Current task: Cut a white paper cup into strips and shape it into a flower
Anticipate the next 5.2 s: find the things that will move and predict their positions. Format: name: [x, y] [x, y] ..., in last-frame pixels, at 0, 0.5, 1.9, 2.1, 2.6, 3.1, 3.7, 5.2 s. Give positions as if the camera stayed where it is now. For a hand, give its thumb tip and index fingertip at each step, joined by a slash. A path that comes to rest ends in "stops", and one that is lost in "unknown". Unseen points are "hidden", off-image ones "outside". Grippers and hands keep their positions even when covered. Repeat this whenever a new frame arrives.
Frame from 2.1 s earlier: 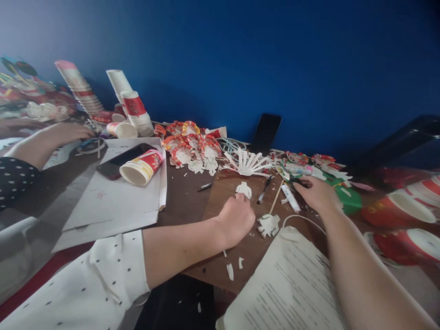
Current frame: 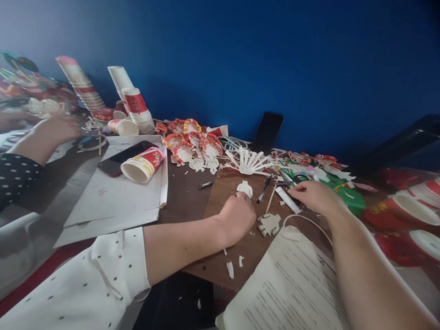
white marker with green end: hidden [302, 171] [289, 171] [276, 173] [271, 187] [271, 190] [267, 188] [262, 186]
right hand: [289, 190]/[293, 193] [305, 183]/[307, 180] [285, 171]/[283, 161] [272, 170]/[275, 161] [258, 185]/[255, 176] [259, 185]/[257, 180] [253, 186]/[252, 185] [249, 185]/[248, 184]

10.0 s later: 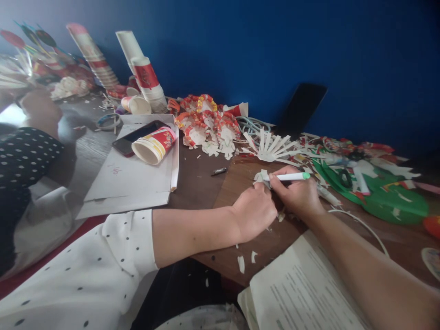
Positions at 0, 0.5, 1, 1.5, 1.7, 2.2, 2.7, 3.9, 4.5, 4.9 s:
white marker with green end: [290, 177] [308, 175] [296, 174] [293, 174] [293, 174] [292, 175] [292, 175] [292, 177] [291, 177] [304, 176]
right hand: [271, 176]/[273, 179] [287, 170]/[288, 173] [279, 172]/[280, 174] [277, 172]/[278, 175] [276, 172]/[278, 175] [276, 173]/[277, 176] [275, 174]/[277, 177] [273, 175]/[275, 180] [272, 176]/[274, 180] [286, 169]/[283, 166]

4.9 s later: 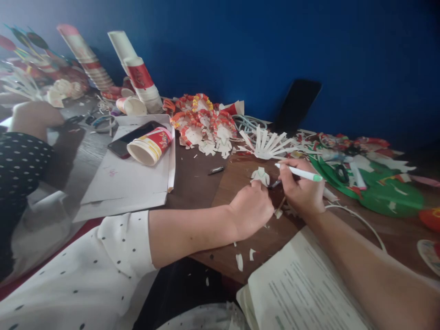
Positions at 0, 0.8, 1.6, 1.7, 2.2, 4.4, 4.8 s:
white marker with green end: [300, 172] [284, 180] [299, 174] [298, 174] [296, 174] [349, 168] [325, 175]
small white paper cutout: [261, 177] [260, 176] [272, 166] stops
left hand: [264, 202]/[260, 202] [263, 201]/[261, 199] [269, 166]/[262, 172] stops
right hand: [282, 166]/[279, 163] [270, 177]/[273, 168] [283, 165]/[291, 157] [282, 165]/[290, 157] [281, 166]/[288, 157] [338, 163]/[336, 151] [322, 173]/[312, 161]

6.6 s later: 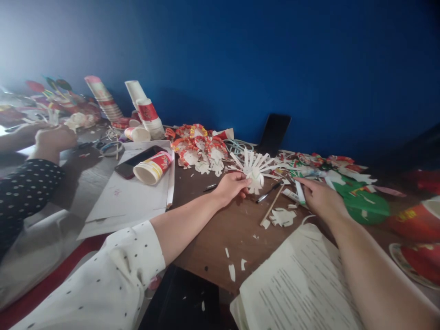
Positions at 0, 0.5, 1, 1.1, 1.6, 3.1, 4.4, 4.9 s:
white marker with green end: [300, 192] [299, 191] [299, 191] [299, 191] [297, 191] [278, 195] [278, 193] [286, 192]
right hand: [305, 185]/[294, 177] [304, 185]/[295, 176] [302, 185]/[293, 179] [302, 186]/[292, 180] [298, 186]/[290, 182] [265, 193]/[262, 183] [265, 191]/[262, 183] [274, 184]/[278, 175]

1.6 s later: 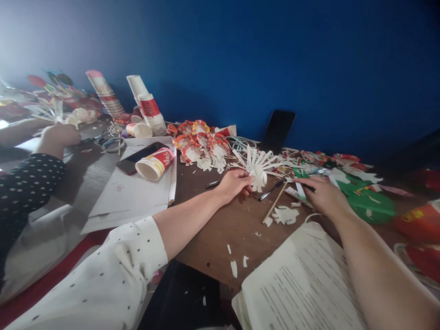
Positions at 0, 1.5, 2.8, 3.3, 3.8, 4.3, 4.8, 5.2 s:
white marker with green end: [300, 189] [282, 193] [282, 191] [290, 190] [286, 192] [288, 194] [284, 191] [281, 191]
left hand: [254, 178]/[251, 182] [257, 181]/[256, 183] [259, 181]/[257, 185] [262, 181]/[256, 185] [261, 178]/[259, 180] [256, 178]/[255, 180] stops
right hand: [301, 184]/[293, 180] [269, 190]/[266, 180] [269, 189]/[266, 180] [278, 181]/[282, 173] [273, 183]/[277, 175] [272, 187]/[269, 179] [267, 186]/[268, 181] [265, 187]/[267, 182]

